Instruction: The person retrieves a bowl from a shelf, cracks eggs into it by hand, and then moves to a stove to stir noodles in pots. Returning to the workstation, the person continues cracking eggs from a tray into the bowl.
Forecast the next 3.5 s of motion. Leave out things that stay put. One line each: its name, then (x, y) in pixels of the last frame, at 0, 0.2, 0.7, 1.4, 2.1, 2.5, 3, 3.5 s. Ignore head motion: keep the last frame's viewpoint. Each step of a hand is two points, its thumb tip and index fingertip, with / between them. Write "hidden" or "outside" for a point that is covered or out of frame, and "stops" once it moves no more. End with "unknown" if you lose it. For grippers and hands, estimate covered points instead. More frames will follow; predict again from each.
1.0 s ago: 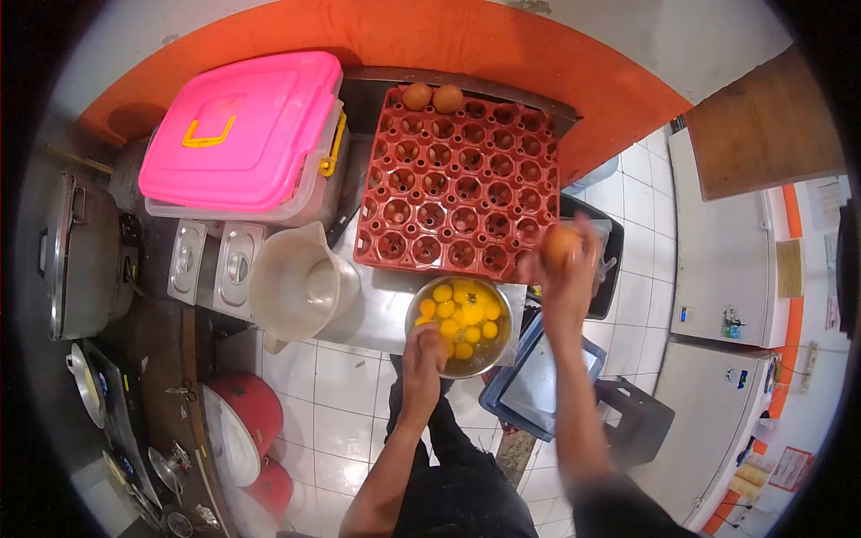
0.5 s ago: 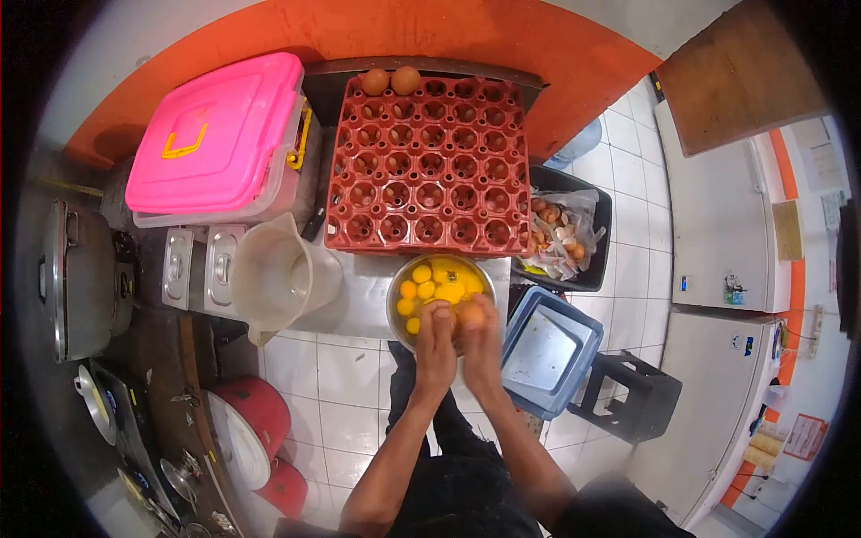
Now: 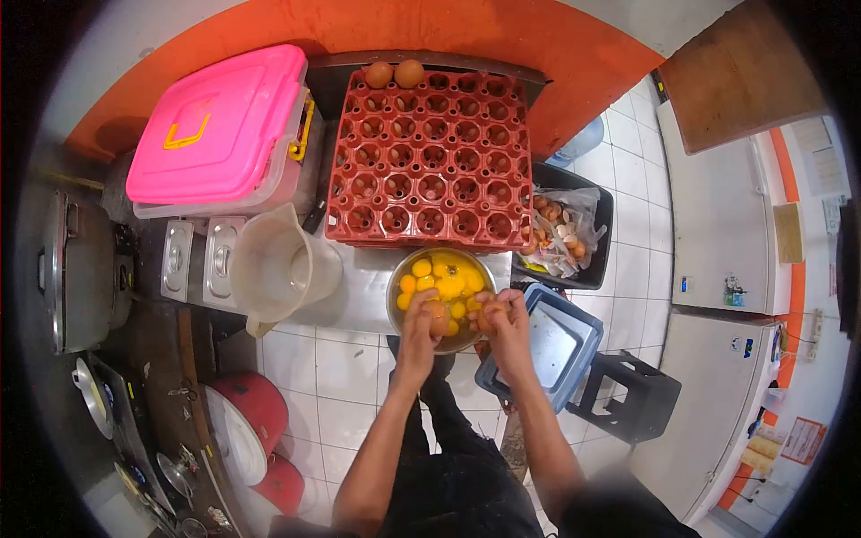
brown egg: (492, 315) (491, 325) (481, 321) (476, 314) (610, 280) (544, 309) (484, 307) (483, 307)
brown egg: (409, 74) (409, 74) (409, 74) (409, 74) (409, 74) (420, 168) (439, 320) (441, 319)
left hand: (425, 306)/(434, 301) (438, 305)/(445, 305) (448, 331)/(439, 304) (426, 315)/(436, 297) (441, 118)/(463, 87) (417, 75)/(419, 45) (432, 322)/(435, 305) (440, 316)/(435, 302)
right hand: (488, 309)/(490, 294) (469, 324)/(471, 305) (458, 325)/(463, 300) (462, 317)/(453, 290) (626, 260)/(616, 254) (553, 288)/(554, 286) (495, 306)/(491, 287) (485, 304)/(478, 289)

